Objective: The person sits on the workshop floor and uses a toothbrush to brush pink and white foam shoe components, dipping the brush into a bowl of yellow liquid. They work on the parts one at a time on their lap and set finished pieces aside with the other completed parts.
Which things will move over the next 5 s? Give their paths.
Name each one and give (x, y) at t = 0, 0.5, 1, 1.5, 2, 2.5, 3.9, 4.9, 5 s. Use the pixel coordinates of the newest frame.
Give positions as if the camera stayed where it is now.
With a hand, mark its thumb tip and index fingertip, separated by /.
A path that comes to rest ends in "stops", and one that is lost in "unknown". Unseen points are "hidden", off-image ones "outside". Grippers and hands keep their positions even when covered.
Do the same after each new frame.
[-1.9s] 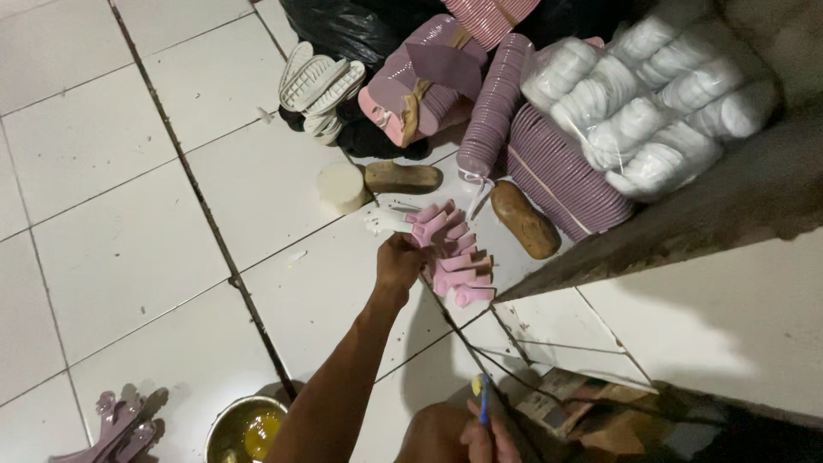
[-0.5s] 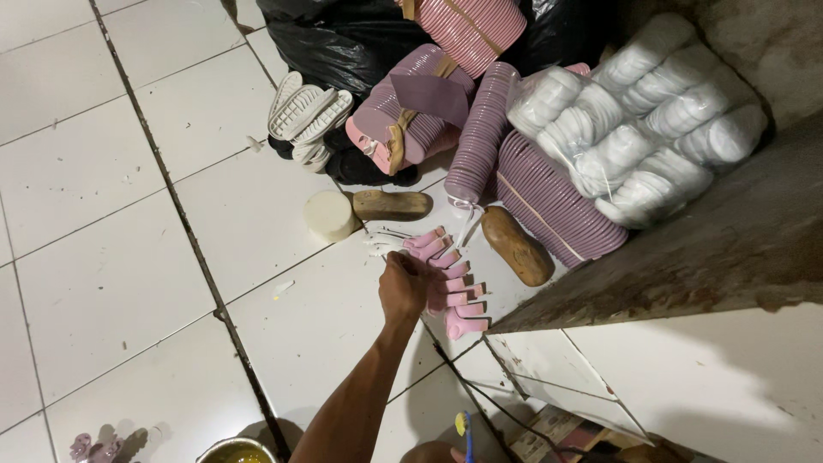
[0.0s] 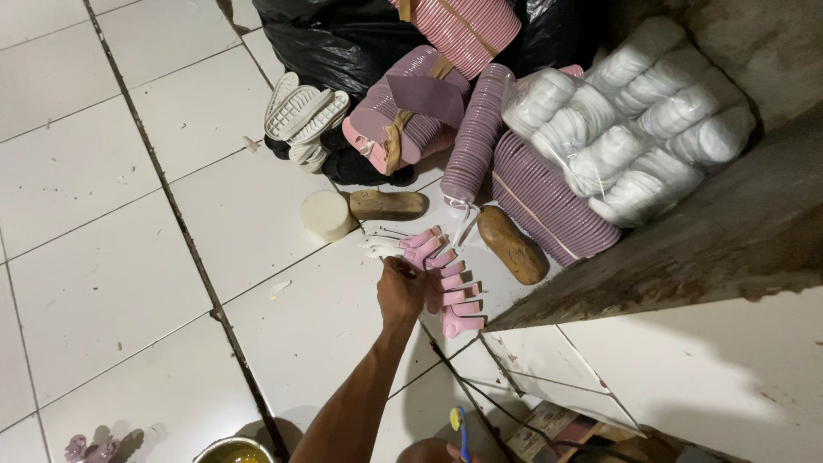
blue and yellow toothbrush: (463, 435) (464, 436) outside outside outside outside outside outside outside
left hand: (425, 271)/(407, 269) (385, 342)/(370, 328) outside outside outside unknown
right hand: (453, 440)/(446, 419) (461, 440)/(454, 416) outside outside outside outside outside outside outside

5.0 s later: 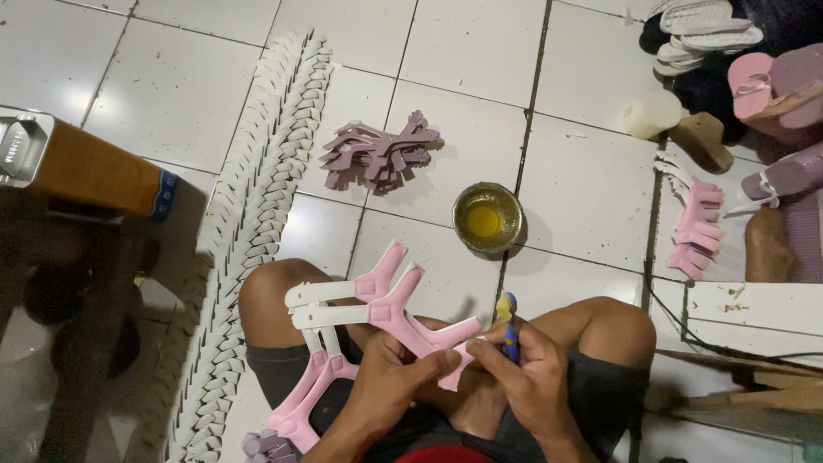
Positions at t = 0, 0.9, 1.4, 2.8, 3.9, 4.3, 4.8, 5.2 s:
blue and yellow toothbrush: (511, 332) (513, 324) (517, 309) (491, 215) (538, 279) (540, 302) (538, 303) (533, 304)
pair of pink and white shoe straps: (396, 309) (405, 314) (395, 305) (381, 270) (459, 299) (456, 303) (454, 300) (452, 297)
left hand: (453, 358)/(454, 340) (454, 369)/(457, 360) (451, 352)/(456, 338) (390, 274)/(389, 246) (473, 313)/(476, 317) (472, 319)/(479, 315) (477, 305)/(482, 262) (471, 303)/(478, 261)
right hand: (476, 346)/(478, 347) (477, 342)/(483, 340) (487, 340)/(481, 327) (503, 224)/(501, 224) (556, 307)/(555, 276) (558, 322)/(551, 289) (557, 329)/(549, 302) (557, 327)/(551, 300)

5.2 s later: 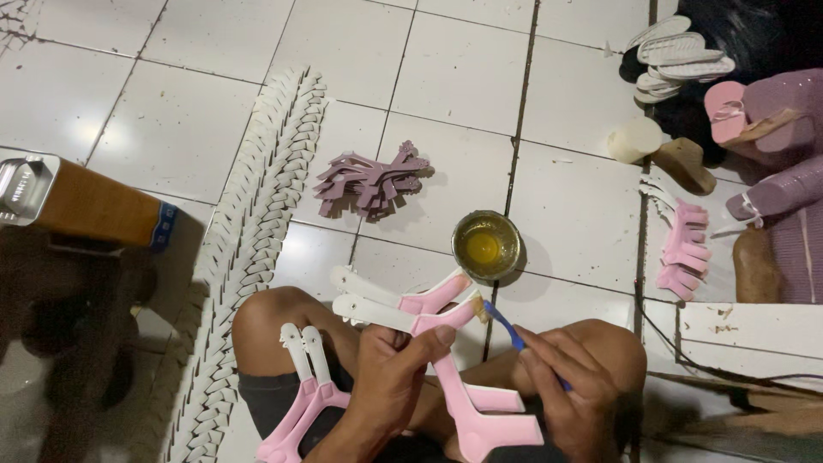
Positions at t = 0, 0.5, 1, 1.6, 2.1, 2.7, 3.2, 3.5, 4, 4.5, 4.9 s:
blue and yellow toothbrush: (511, 332) (576, 314) (544, 326) (527, 323) (517, 330) (539, 321) (526, 340) (509, 329) (543, 325) (547, 352) (530, 331)
pair of pink and white shoe straps: (430, 328) (416, 312) (400, 306) (404, 308) (395, 297) (387, 290) (372, 293) (377, 293) (383, 285) (416, 304) (428, 312)
left hand: (447, 334)/(455, 291) (432, 320)/(435, 273) (460, 356)/(462, 330) (468, 358)/(473, 323) (461, 354)/(473, 317) (453, 349)/(461, 316) (447, 336)/(451, 297) (451, 337)/(457, 300) (452, 335)/(460, 297) (486, 329)/(494, 309) (493, 321)/(502, 314)
right hand: (534, 354)/(527, 329) (572, 337)/(548, 314) (528, 355)/(517, 325) (504, 342)/(498, 332) (533, 352)/(528, 324) (556, 341)/(548, 314) (548, 360)/(540, 339) (535, 352)/(526, 325) (561, 348)/(554, 326) (519, 360)/(519, 341) (501, 340)/(497, 340)

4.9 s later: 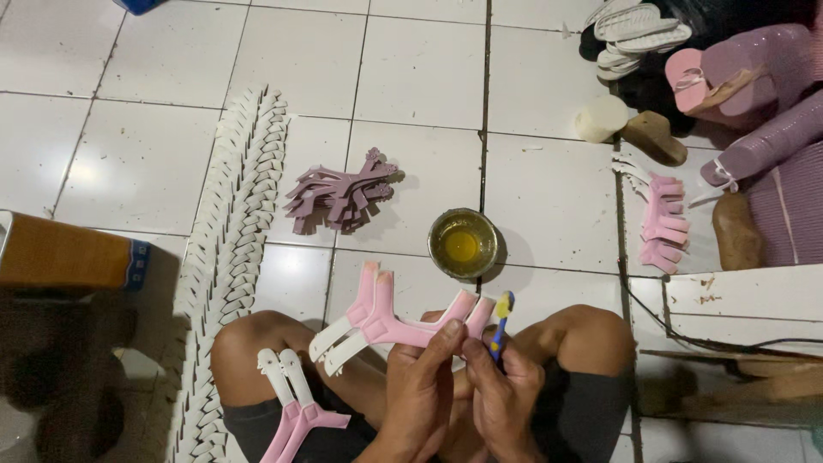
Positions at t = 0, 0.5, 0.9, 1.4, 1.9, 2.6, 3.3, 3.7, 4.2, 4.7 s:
blue and yellow toothbrush: (499, 331) (493, 325) (509, 327) (520, 322) (645, 304) (661, 315) (646, 320) (639, 322) (646, 320) (665, 307)
pair of pink and white shoe straps: (391, 325) (394, 320) (402, 319) (414, 306) (472, 272) (681, 210) (695, 209) (694, 206) (689, 206) (682, 206)
left hand: (451, 329)/(462, 320) (433, 318)/(457, 304) (431, 320)/(448, 295) (425, 306)/(439, 289) (473, 271)/(475, 286) (674, 212)/(657, 206) (692, 207)/(675, 202) (692, 203)/(672, 199) (685, 206)/(670, 206) (647, 213)/(640, 211)
right hand: (471, 344)/(467, 344) (470, 340)/(466, 348) (478, 335)/(475, 335) (490, 334)/(482, 331) (631, 322)/(626, 301) (651, 316)/(656, 305) (636, 316)/(638, 305) (631, 321)/(631, 313) (634, 313)/(633, 303) (652, 310)/(647, 302)

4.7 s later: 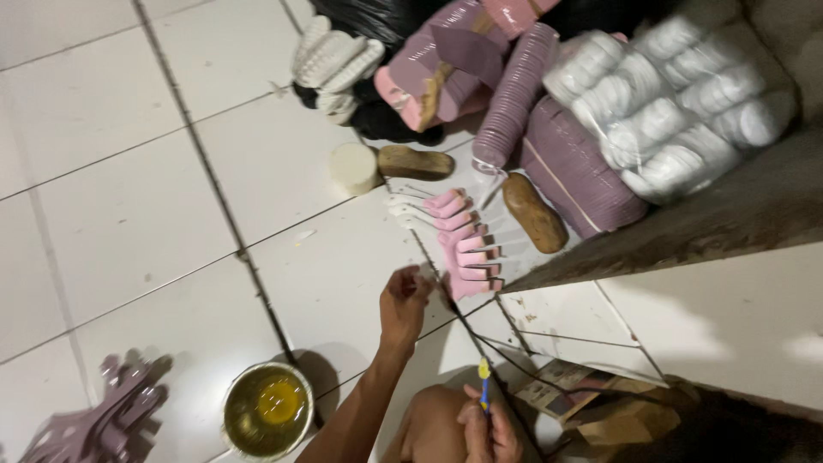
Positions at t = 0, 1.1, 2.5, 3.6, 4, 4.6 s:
blue and yellow toothbrush: (485, 388) outside outside outside outside outside
left hand: (424, 278)/(421, 272) outside outside outside outside outside
right hand: (474, 403)/(466, 392) outside outside outside outside outside

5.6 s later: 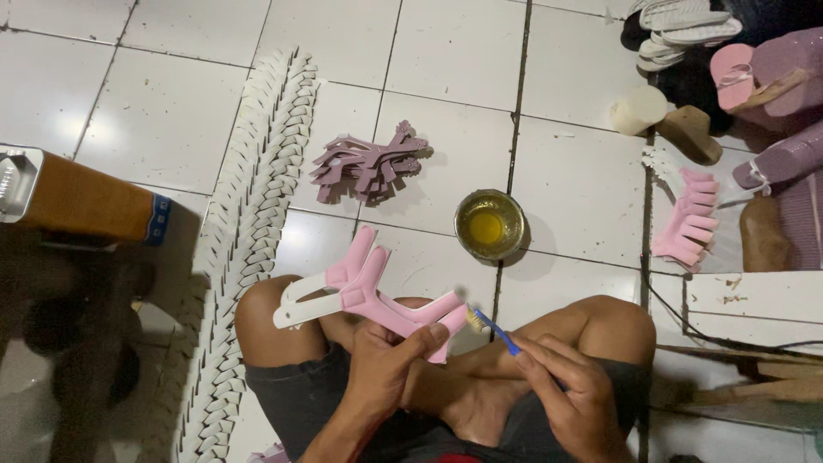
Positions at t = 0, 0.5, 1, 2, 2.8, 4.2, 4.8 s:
blue and yellow toothbrush: (499, 333) (581, 309) (512, 327) (518, 336) (509, 338) (530, 338) (538, 314)
pair of pink and white shoe straps: (369, 296) (380, 301) (381, 306) (391, 299) (397, 304) (415, 320) (437, 301)
left hand: (439, 329)/(440, 308) (445, 329)/(453, 311) (451, 333)/(456, 319) (446, 338)/(459, 320) (453, 347)/(465, 327) (492, 327)/(487, 311) (440, 301)/(441, 290)
right hand: (523, 358)/(515, 335) (586, 324)/(557, 309) (528, 351)/(520, 321) (541, 362)/(529, 341) (544, 364)/(517, 353) (503, 345)/(506, 338) (513, 324)/(505, 332)

